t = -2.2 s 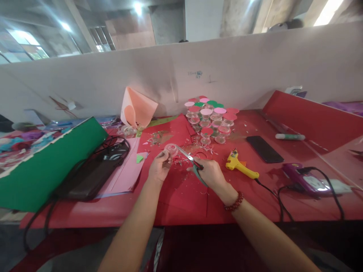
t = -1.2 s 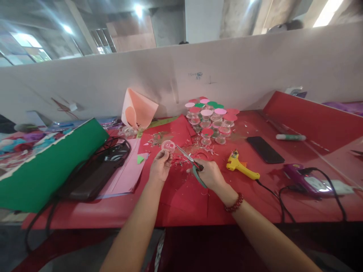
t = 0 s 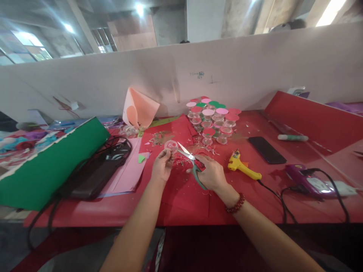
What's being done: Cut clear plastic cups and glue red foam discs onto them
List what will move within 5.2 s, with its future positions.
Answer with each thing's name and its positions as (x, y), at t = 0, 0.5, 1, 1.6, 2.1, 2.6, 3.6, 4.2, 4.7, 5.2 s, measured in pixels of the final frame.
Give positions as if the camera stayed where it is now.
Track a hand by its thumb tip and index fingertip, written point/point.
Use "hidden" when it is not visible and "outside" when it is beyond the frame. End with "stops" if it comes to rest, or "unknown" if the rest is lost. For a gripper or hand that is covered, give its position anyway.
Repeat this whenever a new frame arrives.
small clear plastic cup: (171, 147) (172, 150) (171, 150) (171, 150) (172, 148) (174, 150) (171, 147) (172, 150) (179, 155) (182, 159)
green-handled scissors: (193, 159) (194, 161) (194, 161) (196, 158) (193, 161) (195, 161) (194, 161) (199, 159) (217, 162) (217, 162)
left hand: (172, 149)/(170, 152) (172, 151)/(169, 153) (170, 151)/(167, 153) (170, 150)/(167, 153) (171, 150)/(169, 152) (174, 152)/(171, 154) (171, 150)/(169, 152) (170, 151)/(167, 152) (175, 154)/(174, 154) (178, 156)/(179, 155)
right hand: (192, 168)/(194, 156) (194, 167)/(193, 166) (193, 168)/(194, 157) (195, 165)/(196, 160) (190, 169)/(193, 158) (192, 167)/(194, 167) (193, 167)/(193, 164) (206, 165)/(200, 160) (185, 156)/(182, 153) (190, 157)/(187, 160)

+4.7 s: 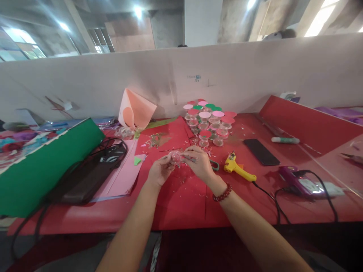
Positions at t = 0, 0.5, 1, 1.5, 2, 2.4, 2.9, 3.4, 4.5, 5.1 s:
small clear plastic cup: (176, 157) (178, 161) (174, 158) (176, 156) (180, 157) (167, 146) (181, 154) (181, 152) (181, 159) (173, 144)
left hand: (171, 157)/(170, 157) (175, 158)/(175, 158) (168, 157)/(168, 155) (171, 157)/(172, 154) (177, 157)/(174, 158) (166, 149)/(165, 153) (181, 160)/(182, 157) (178, 157)/(175, 144) (178, 159)/(181, 154) (170, 144)/(171, 140)
right hand: (182, 158)/(178, 155) (186, 159)/(183, 162) (189, 156)/(189, 162) (182, 161)/(183, 157) (186, 156)/(187, 159) (193, 150)/(192, 158) (187, 158)/(184, 148) (186, 158)/(183, 156) (186, 160)/(184, 161) (194, 145)/(193, 152)

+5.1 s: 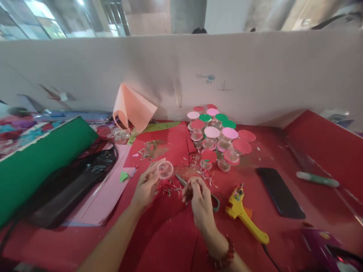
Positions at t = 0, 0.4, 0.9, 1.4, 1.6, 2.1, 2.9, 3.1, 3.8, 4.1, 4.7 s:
small clear plastic cup: (165, 170) (170, 179) (173, 193) (169, 195) (149, 203) (172, 245) (157, 168) (163, 169) (172, 171) (175, 173) (171, 175)
yellow hot glue gun: (243, 215) (243, 215) (243, 215) (243, 215) (243, 215) (241, 208) (213, 185) (199, 177) (198, 185) stops
left hand: (160, 172)/(163, 163) (165, 180)/(171, 171) (172, 202)/(177, 187) (169, 189)/(172, 190) (149, 194)/(153, 198) (182, 251)/(183, 249) (150, 164)/(157, 158) (158, 168)/(161, 158) (166, 168)/(173, 165) (169, 172)/(174, 167) (164, 174)/(169, 167)
right hand: (191, 178)/(189, 186) (182, 186)/(182, 180) (182, 188)/(181, 189) (174, 197)/(173, 198) (182, 214)/(183, 221) (247, 225)/(246, 207) (200, 195)/(203, 194) (190, 189)/(190, 189) (188, 195)/(190, 196) (190, 194)/(192, 197) (190, 196)/(187, 197)

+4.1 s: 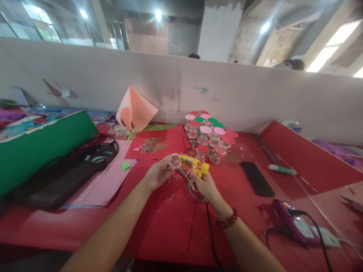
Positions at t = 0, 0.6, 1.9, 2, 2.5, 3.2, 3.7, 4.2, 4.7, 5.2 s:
small clear plastic cup: (175, 162) (172, 162) (171, 159) (171, 159) (171, 160) (169, 159) (168, 159) (167, 158) stops
left hand: (170, 160)/(174, 156) (167, 160)/(171, 156) (164, 155)/(171, 155) (164, 155)/(171, 155) (164, 155)/(171, 154) (163, 155)/(170, 155) (161, 155)/(167, 155) (160, 155)/(164, 155) stops
right hand: (190, 170)/(191, 176) (191, 170)/(187, 177) (186, 166)/(188, 175) (186, 166)/(188, 175) (185, 166)/(188, 175) (185, 166)/(186, 170) (185, 166)/(184, 169) (184, 166)/(182, 170) (184, 167)/(182, 171) (183, 168)/(185, 174)

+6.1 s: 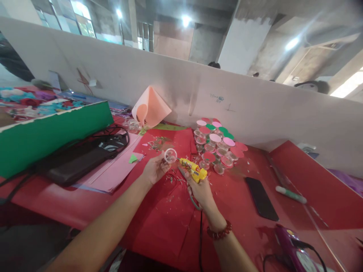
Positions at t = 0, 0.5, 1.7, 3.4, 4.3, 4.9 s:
left hand: (165, 154)/(169, 153) (166, 155)/(170, 154) (166, 154)/(169, 153) (164, 154)/(167, 149) (168, 158)/(168, 146) (169, 157)/(171, 151)

